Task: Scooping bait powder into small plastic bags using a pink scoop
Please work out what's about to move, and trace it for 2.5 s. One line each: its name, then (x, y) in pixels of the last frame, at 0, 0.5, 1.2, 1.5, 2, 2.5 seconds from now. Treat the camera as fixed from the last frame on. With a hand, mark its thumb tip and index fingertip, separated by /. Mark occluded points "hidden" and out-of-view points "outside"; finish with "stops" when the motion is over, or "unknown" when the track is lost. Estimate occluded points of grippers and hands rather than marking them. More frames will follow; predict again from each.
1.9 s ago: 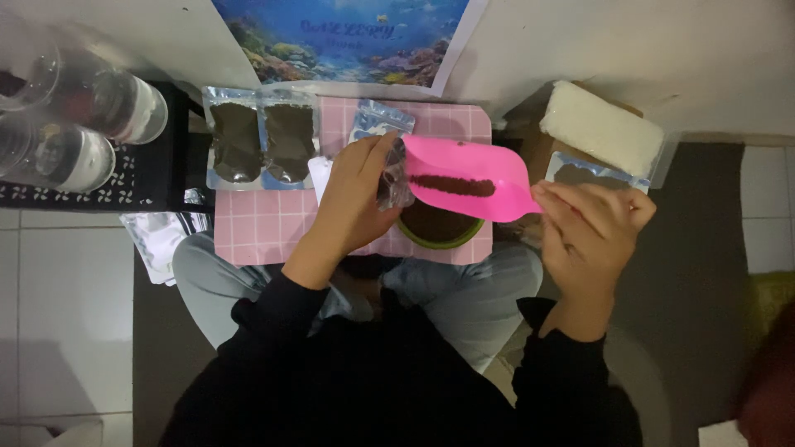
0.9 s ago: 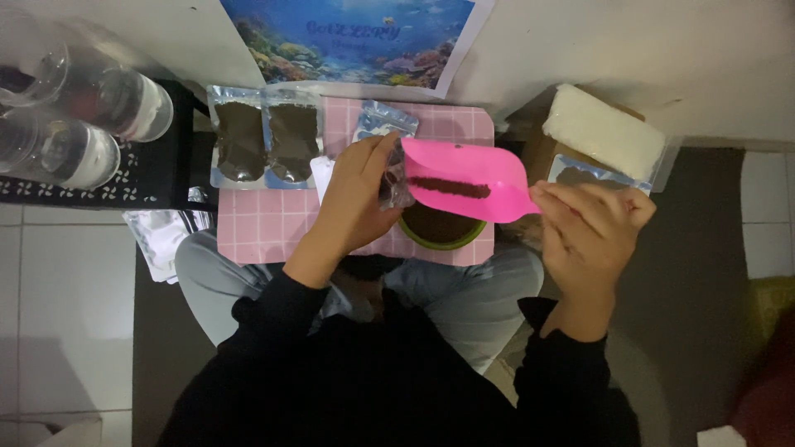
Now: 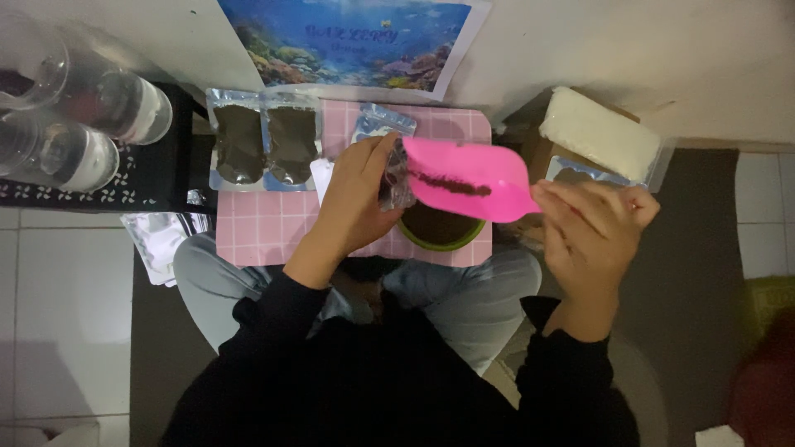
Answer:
pink plastic scoop: (471, 180) (468, 183) (473, 180) (508, 173) (483, 206) (460, 201)
left hand: (409, 195)/(398, 134) (413, 198)/(400, 137) (404, 202)/(398, 135) stops
right hand: (545, 194)/(533, 192) (538, 193)/(529, 192) (543, 192)/(537, 197) (573, 210)/(578, 188) (526, 222)/(520, 202) (505, 218)/(497, 196)

